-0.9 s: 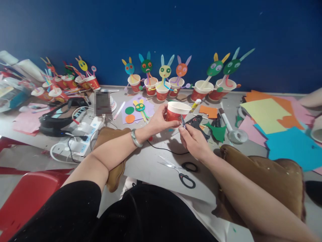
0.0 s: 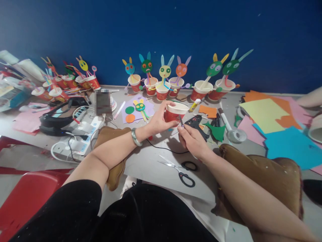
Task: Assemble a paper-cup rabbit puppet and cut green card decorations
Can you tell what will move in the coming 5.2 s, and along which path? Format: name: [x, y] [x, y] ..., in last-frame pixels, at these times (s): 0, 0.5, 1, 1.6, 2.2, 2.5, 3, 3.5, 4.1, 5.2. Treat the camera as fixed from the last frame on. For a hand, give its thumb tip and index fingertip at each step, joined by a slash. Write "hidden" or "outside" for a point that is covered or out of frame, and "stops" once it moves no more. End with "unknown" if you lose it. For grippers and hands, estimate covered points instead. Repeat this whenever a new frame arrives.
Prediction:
left hand: [183, 123]/[174, 107] [181, 123]/[171, 107] [182, 123]/[172, 108] [182, 124]/[173, 110] [177, 116]/[170, 112] [180, 114]/[171, 113] [176, 116]/[172, 114] [175, 117]/[171, 115] [176, 119]/[173, 117] [176, 119]/[173, 117]
right hand: [176, 124]/[182, 139] [178, 124]/[182, 137] [176, 125]/[182, 137] [175, 124]/[181, 137] [175, 125]/[181, 138] [175, 125]/[181, 138] [173, 125]/[180, 139] [174, 124]/[183, 139] [174, 124]/[183, 136] [179, 127]/[183, 131]

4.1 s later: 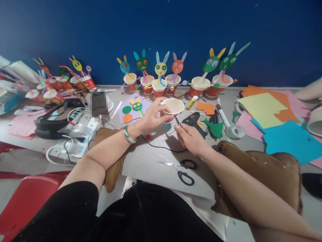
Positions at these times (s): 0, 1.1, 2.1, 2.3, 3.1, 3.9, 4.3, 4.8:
right hand: [171, 123]/[181, 135] [176, 126]/[181, 130] [176, 121]/[181, 132] [180, 126]/[183, 129] [174, 126]/[184, 131] [171, 125]/[180, 135] [173, 122]/[181, 135] [173, 123]/[181, 134]

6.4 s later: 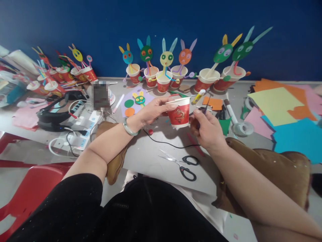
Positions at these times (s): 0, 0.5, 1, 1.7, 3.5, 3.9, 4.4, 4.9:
red and white paper cup: [179, 112] [178, 113] [181, 110] [188, 106] [191, 108] [189, 108] [188, 108] [193, 106]
small purple-handled pointed tool: [206, 110] [196, 114] [198, 113] [204, 112] [204, 113] [203, 113] [203, 113] [205, 116]
left hand: [179, 105]/[182, 103] [179, 105]/[181, 103] [177, 107]/[176, 89] [177, 113]/[187, 101] [182, 121]/[185, 100] [180, 119]/[189, 101] [181, 119]/[190, 102] [183, 124]/[187, 98]
right hand: [191, 107]/[196, 117] [176, 123]/[194, 121] [176, 120]/[196, 120] [181, 116]/[200, 119] [180, 120]/[189, 113] [181, 120]/[192, 116] [180, 120]/[189, 114] [178, 119]/[193, 114]

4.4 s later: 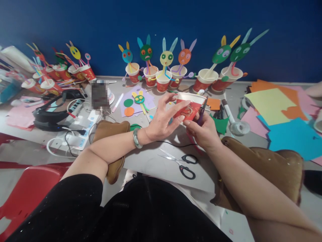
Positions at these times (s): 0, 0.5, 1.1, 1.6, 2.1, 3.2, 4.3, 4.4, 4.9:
red and white paper cup: [188, 108] [193, 105] [186, 103] [178, 103] stops
small purple-handled pointed tool: [202, 113] [203, 116] [192, 128] [186, 136] [192, 141] [184, 124] [183, 119] stops
left hand: [181, 118]/[190, 102] [183, 124]/[187, 98] [183, 120]/[179, 92] [184, 113]/[174, 94] [182, 119]/[180, 90] [178, 118]/[176, 90] [178, 118]/[177, 90] [178, 118]/[177, 90] [181, 116]/[182, 94]
right hand: [180, 120]/[188, 114] [177, 118]/[192, 114] [179, 126]/[184, 116] [175, 130]/[181, 131] [178, 132]/[189, 138] [179, 129]/[184, 135] [181, 120]/[186, 138] [181, 118]/[185, 137] [179, 118]/[186, 136]

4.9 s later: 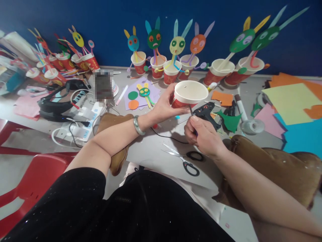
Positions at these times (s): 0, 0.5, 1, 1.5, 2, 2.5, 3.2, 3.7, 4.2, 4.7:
left hand: [190, 111]/[192, 87] [188, 114]/[187, 84] [187, 113]/[183, 85] [189, 112]/[184, 87] [190, 111]/[183, 88] [188, 111]/[181, 87] [185, 107]/[182, 101] [184, 104]/[181, 104] stops
right hand: [188, 113]/[194, 132] [190, 111]/[194, 130] [187, 112]/[191, 130] [187, 112]/[192, 130] [187, 111]/[191, 129] [184, 111]/[189, 127] [184, 108]/[190, 125] [185, 107]/[191, 124] [186, 109]/[193, 128] [185, 110]/[194, 128]

